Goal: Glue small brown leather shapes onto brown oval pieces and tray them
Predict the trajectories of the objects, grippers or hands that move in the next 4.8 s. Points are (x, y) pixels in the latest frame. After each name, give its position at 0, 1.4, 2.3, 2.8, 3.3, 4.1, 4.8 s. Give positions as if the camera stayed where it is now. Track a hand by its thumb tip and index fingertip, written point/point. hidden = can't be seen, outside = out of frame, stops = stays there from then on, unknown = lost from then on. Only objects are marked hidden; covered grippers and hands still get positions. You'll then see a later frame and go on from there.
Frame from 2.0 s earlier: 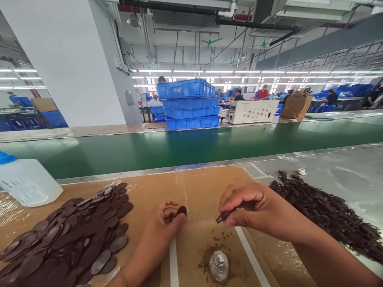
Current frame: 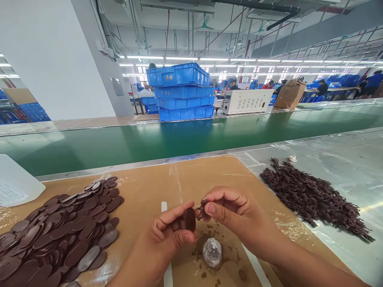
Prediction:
brown oval piece: (190, 219) (189, 224) (190, 238) (190, 240) stops
small brown leather shape: (202, 211) (194, 225) (196, 230) stops
left hand: (198, 232)/(193, 204) (200, 236)/(192, 211) (204, 235)/(191, 224) (201, 239)/(188, 210) (201, 241)/(188, 208) (200, 242)/(188, 207) (201, 241)/(187, 205)
right hand: (206, 209)/(203, 208) (200, 223)/(196, 231) (195, 226)/(207, 237) (194, 230)/(207, 242) (194, 233)/(210, 243) stops

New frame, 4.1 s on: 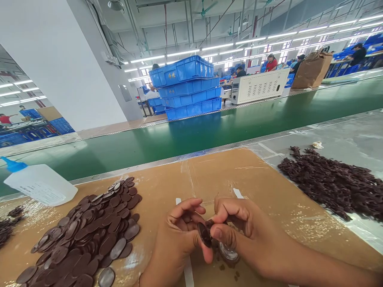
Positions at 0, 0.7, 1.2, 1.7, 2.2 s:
left hand: (214, 236)/(200, 202) (215, 235)/(199, 201) (215, 233)/(198, 200) (214, 241)/(198, 199) (212, 235)/(196, 194)
right hand: (208, 229)/(224, 238) (208, 228)/(225, 237) (209, 230)/(226, 240) (210, 231)/(225, 245) (207, 229)/(218, 249)

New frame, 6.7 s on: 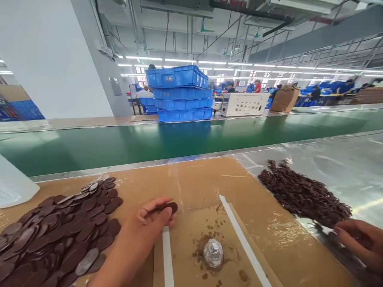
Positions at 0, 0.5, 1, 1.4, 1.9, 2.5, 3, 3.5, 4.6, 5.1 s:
brown oval piece: (170, 208) (169, 207) (165, 208) (168, 206) (168, 206) (167, 204) (178, 213) (187, 226) (188, 226) (189, 229)
small brown leather shape: hidden (258, 193) (228, 207) (210, 243) (206, 251) (210, 243) (213, 205) (200, 218) (193, 225) (193, 228)
left hand: (177, 205)/(173, 199) (172, 204)/(166, 202) (171, 202)/(170, 202) (176, 203)/(173, 202) (176, 204)/(174, 202) (176, 203)/(174, 200) (182, 219)/(183, 198) (195, 239)/(196, 209) (195, 235)/(198, 217) (198, 234)/(202, 223)

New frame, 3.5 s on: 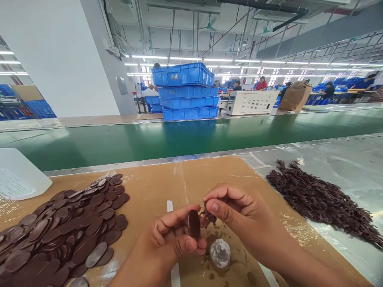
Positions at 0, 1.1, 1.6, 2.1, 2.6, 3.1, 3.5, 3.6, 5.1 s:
brown oval piece: (194, 224) (195, 223) (196, 227) (196, 242) stops
small brown leather shape: (208, 216) (200, 223) (201, 226) (202, 238) stops
left hand: (203, 237)/(203, 207) (202, 233)/(205, 215) (205, 232)/(209, 221) (202, 229)/(201, 227) (202, 229)/(197, 226) (204, 230)/(197, 227) stops
right hand: (206, 204)/(204, 209) (202, 221)/(198, 225) (201, 220)/(201, 230) (199, 222)/(207, 237) (198, 223)/(207, 236) (200, 224)/(207, 238) stops

